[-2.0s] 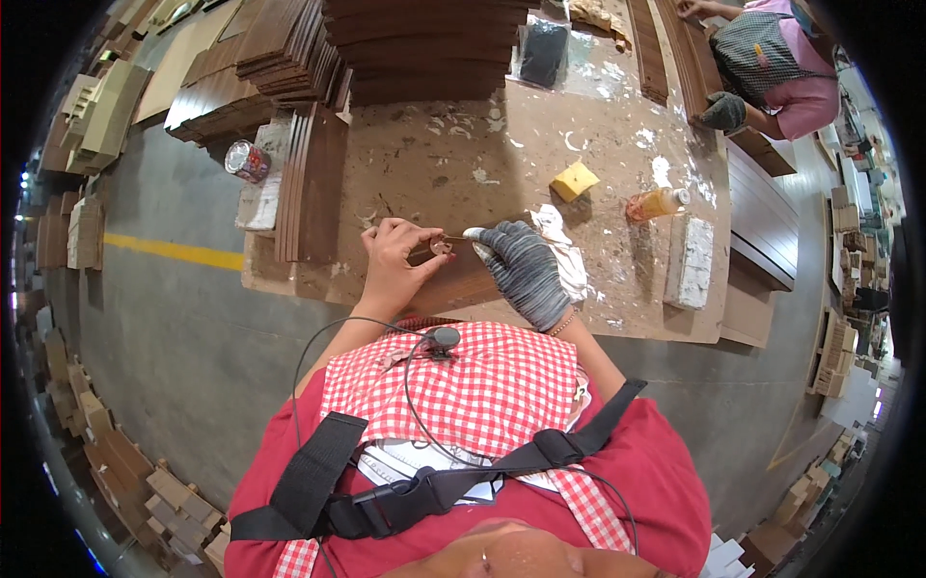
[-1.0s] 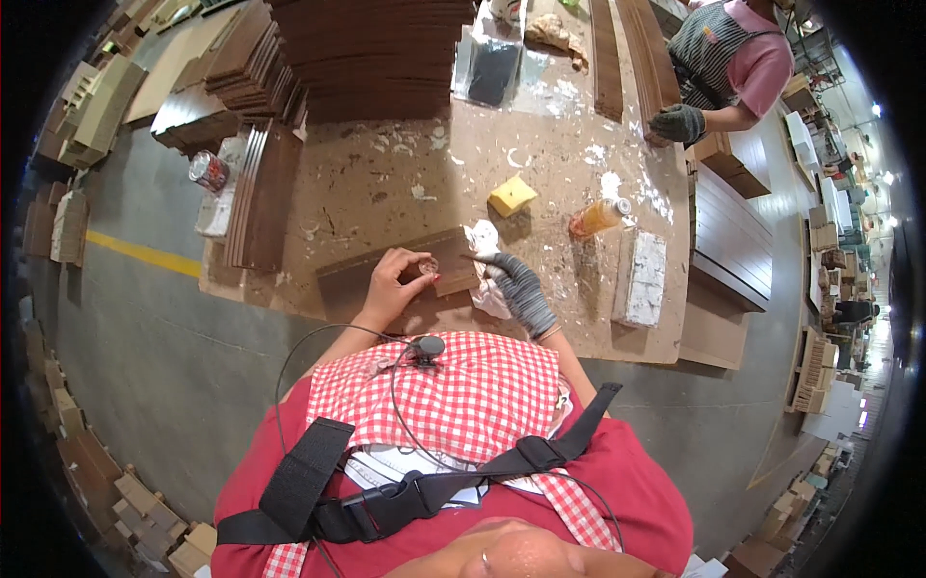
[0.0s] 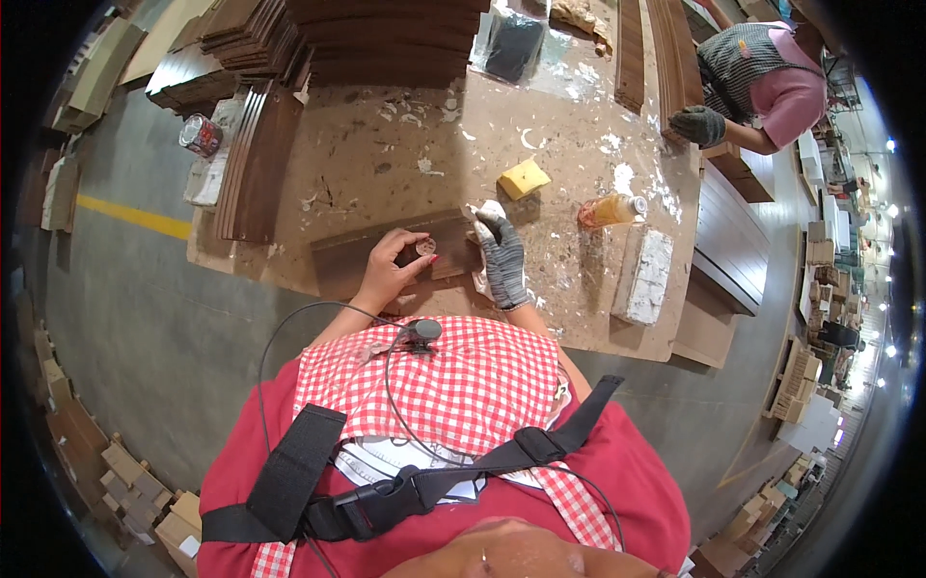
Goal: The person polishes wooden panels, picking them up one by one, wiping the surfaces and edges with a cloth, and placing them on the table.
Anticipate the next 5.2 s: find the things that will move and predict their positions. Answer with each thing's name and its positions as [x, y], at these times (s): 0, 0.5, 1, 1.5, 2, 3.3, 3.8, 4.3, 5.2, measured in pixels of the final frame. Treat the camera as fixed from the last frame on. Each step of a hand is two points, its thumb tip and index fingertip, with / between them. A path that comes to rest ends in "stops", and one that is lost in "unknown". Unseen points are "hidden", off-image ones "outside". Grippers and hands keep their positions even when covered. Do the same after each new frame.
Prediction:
white cloth: [485, 238] [485, 238] [485, 238] [485, 238] [485, 238] [485, 238] [485, 238] [485, 238] [521, 254]
small holder of brown filler: [424, 247] [420, 246] [422, 246] [424, 245] [425, 245] [187, 204] [201, 182] [211, 192] hidden
thin metal scraper: [470, 212] [487, 220] [480, 221] [481, 221] [483, 217] [442, 161] [204, 169] [210, 180] hidden
left hand: [430, 258]/[425, 237] [425, 258]/[420, 237] [428, 259]/[423, 238] [430, 258]/[425, 237] [430, 259]/[424, 238] [211, 196]/[196, 187] [222, 192]/[199, 177] [224, 246]/[216, 233] [409, 308]/[395, 262]
right hand: [484, 229]/[484, 217] [499, 240]/[502, 230] [491, 235]/[493, 227] [491, 233]/[492, 225] [496, 232]/[497, 226] [454, 178]/[451, 164] [220, 172]/[214, 162] [236, 190]/[226, 183] [520, 261]/[516, 248]

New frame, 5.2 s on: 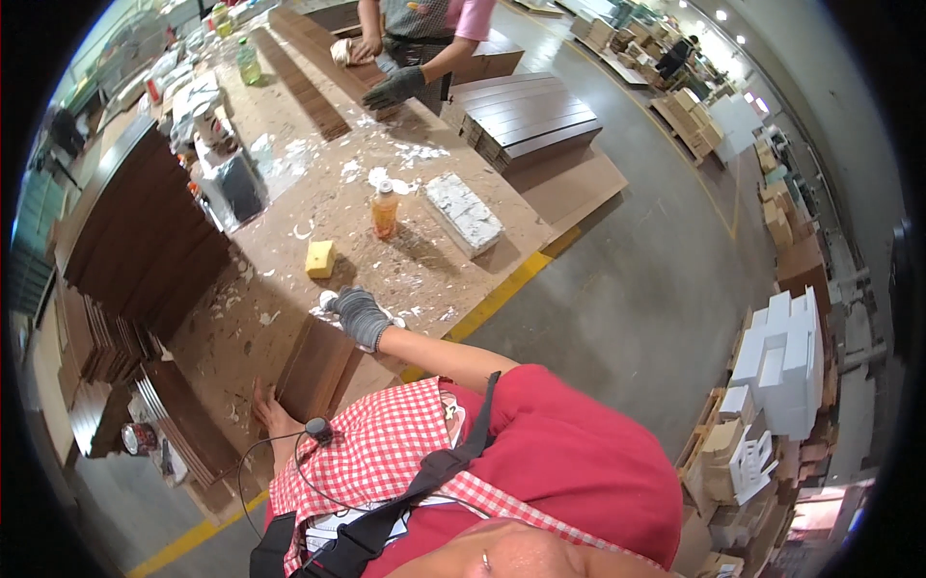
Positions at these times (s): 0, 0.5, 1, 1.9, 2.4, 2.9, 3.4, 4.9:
small stack of brown wooden panels: [315, 370] [306, 370] [293, 380] [264, 387] [243, 381] [219, 361] [238, 359] [49, 306]
white cloth: [327, 306] [307, 294] [283, 321] [255, 348] [267, 323] [235, 282] [292, 308] [328, 308]
left hand: [303, 409]/[268, 386] [275, 400]/[258, 378] [259, 415]/[244, 391] [255, 435]/[214, 388] [187, 414]/[192, 402] [156, 396]/[165, 391] [165, 392]/[183, 383] [40, 359]/[46, 365]
right hand: [341, 311]/[332, 305] [315, 303]/[309, 278] [293, 323]/[288, 311] [276, 331]/[279, 307] [292, 304]/[302, 283] [265, 273]/[268, 256] [305, 261]/[295, 256] [350, 257]/[339, 255]

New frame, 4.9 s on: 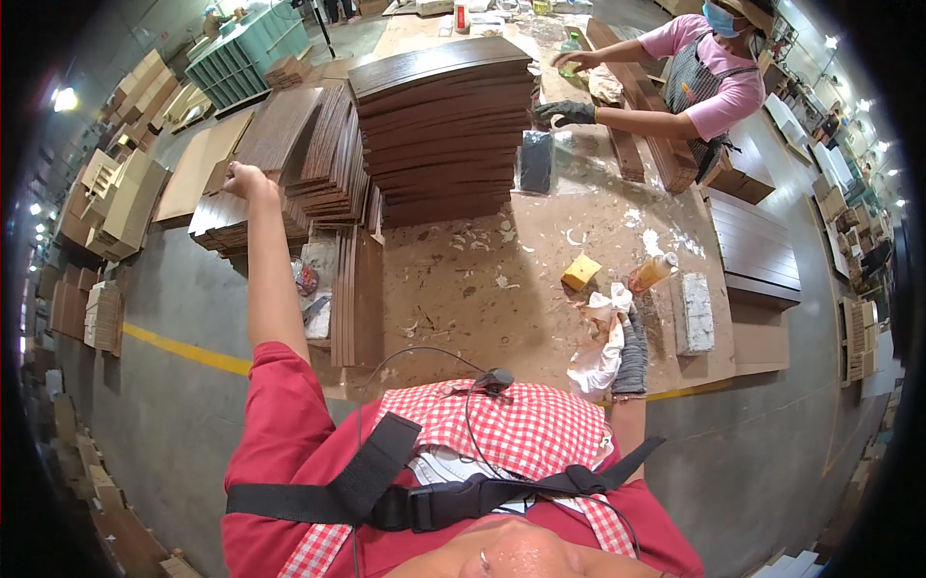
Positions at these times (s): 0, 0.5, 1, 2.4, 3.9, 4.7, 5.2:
small stack of brown wooden panels: [275, 133] [277, 135] [286, 129] [312, 130] hidden hidden hidden
brown wooden panel: hidden hidden hidden [375, 298] [490, 317] [484, 316] [469, 330]
white cloth: [600, 335] [591, 334] [577, 337] [556, 326] [683, 241] [661, 266] [684, 290]
left hand: [232, 165]/[233, 174] [249, 172]/[243, 171] [255, 172]/[257, 166] [374, 341]/[355, 317] [444, 350]/[449, 331] [427, 348]/[426, 345] [417, 333]/[413, 329]
right hand: [627, 303]/[613, 293] [601, 323]/[609, 303] [584, 330]/[583, 309] [574, 315]/[572, 293] [680, 255]/[684, 237] [667, 266]/[679, 254] [693, 280]/[703, 275]

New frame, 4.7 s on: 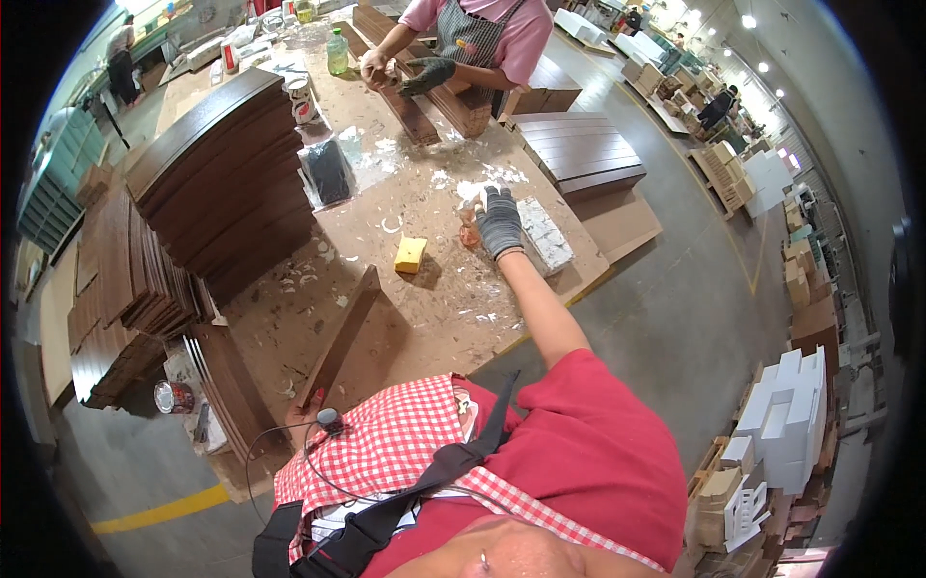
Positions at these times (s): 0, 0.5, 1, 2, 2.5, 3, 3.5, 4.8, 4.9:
brown wooden panel: [339, 338] [325, 359] [322, 350] [304, 340] [282, 344] [289, 338] [311, 340] [316, 367] [313, 350]
white cloth: [475, 210] [508, 218] [548, 248] [490, 187] [251, 324] [262, 321] [296, 293] [306, 304] [317, 307]
bottle of orange liquid: [470, 231] [482, 224] [571, 198] [468, 228] stops
left hand: [308, 395]/[306, 392] [283, 387]/[279, 385] [287, 367]/[280, 364] [259, 329]/[260, 293] [257, 319]/[215, 273] [272, 315]/[235, 267] [297, 306]/[261, 251] [319, 340]/[260, 285] [312, 344]/[242, 289]
right hand: [481, 206]/[487, 189] [512, 205]/[520, 197] [574, 222]/[556, 210] [483, 203]/[487, 190] [277, 332]/[260, 312] [286, 326]/[273, 306] [304, 311]/[296, 283] [325, 307]/[319, 283] [328, 308]/[320, 288]

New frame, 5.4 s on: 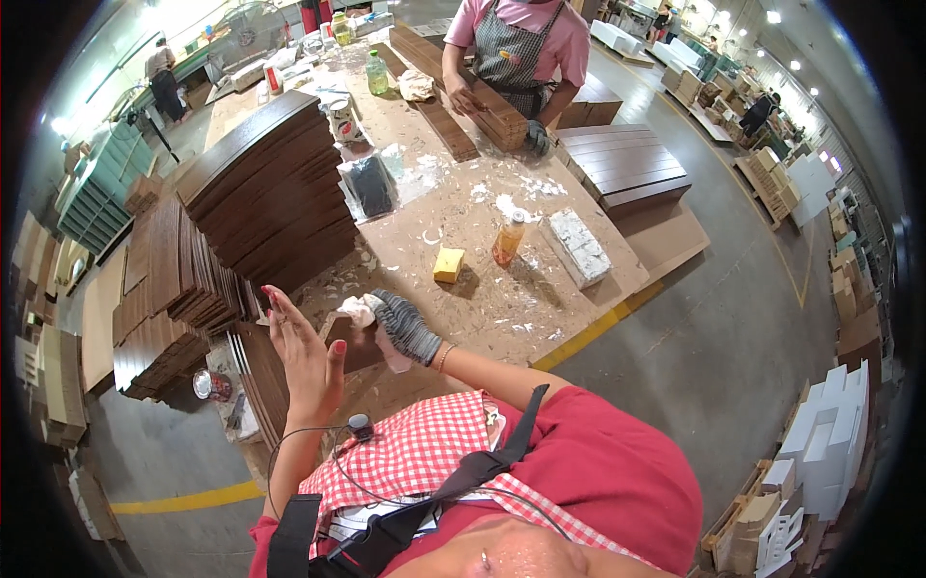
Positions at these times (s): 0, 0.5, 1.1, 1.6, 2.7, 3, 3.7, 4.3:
brown wooden panel: [352, 347] [348, 342] [346, 339] [335, 361] [334, 372] [338, 359] [335, 348] hidden
white cloth: [362, 312] [367, 313] [358, 313] [360, 332] [432, 291] [277, 344] [323, 328] [356, 318]
left hand: [343, 345]/[282, 294] [337, 347]/[270, 290] [334, 340]/[270, 285] [311, 351]/[295, 322] [300, 391]/[291, 382] [272, 367]/[249, 332] [315, 345]/[269, 292] unknown
right hand: [371, 323]/[360, 296] [375, 331]/[363, 302] [371, 324]/[356, 301] [374, 335]/[364, 318] [449, 261]/[439, 264] [307, 344]/[290, 326] [337, 338]/[325, 316] [368, 317]/[361, 302]

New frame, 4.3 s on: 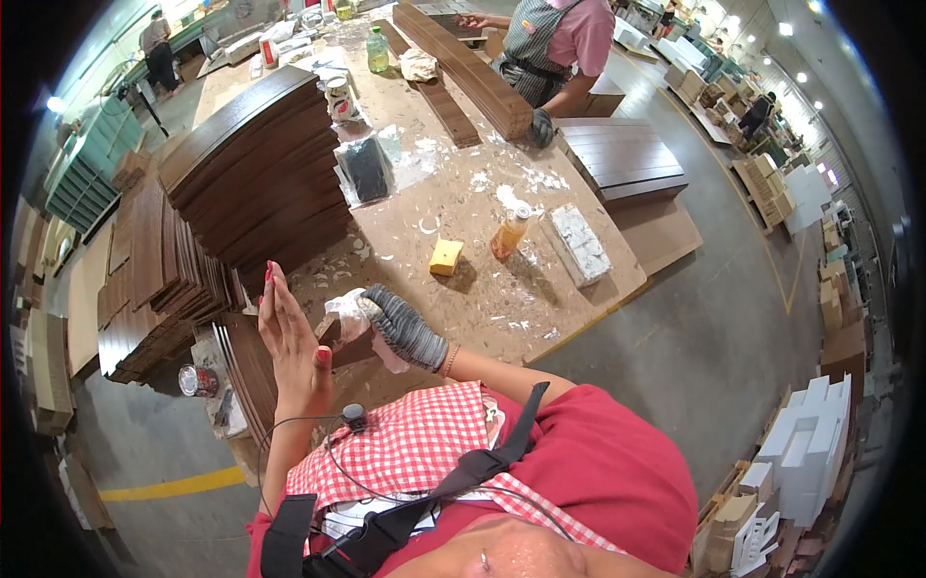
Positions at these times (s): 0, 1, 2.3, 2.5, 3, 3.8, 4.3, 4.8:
brown wooden panel: hidden hidden [350, 348] [350, 332] [349, 325] [334, 342] [331, 358] [357, 320]
white cloth: [352, 314] [364, 299] [340, 297] [358, 298] [370, 296] [375, 311] [427, 281] [326, 355]
right hand: [365, 314]/[357, 297] [374, 290]/[366, 281] [354, 304]/[342, 282] [363, 305]/[350, 284] [375, 310]/[357, 283] [389, 322]/[374, 297] [440, 258]/[437, 254] [332, 370]/[315, 355]

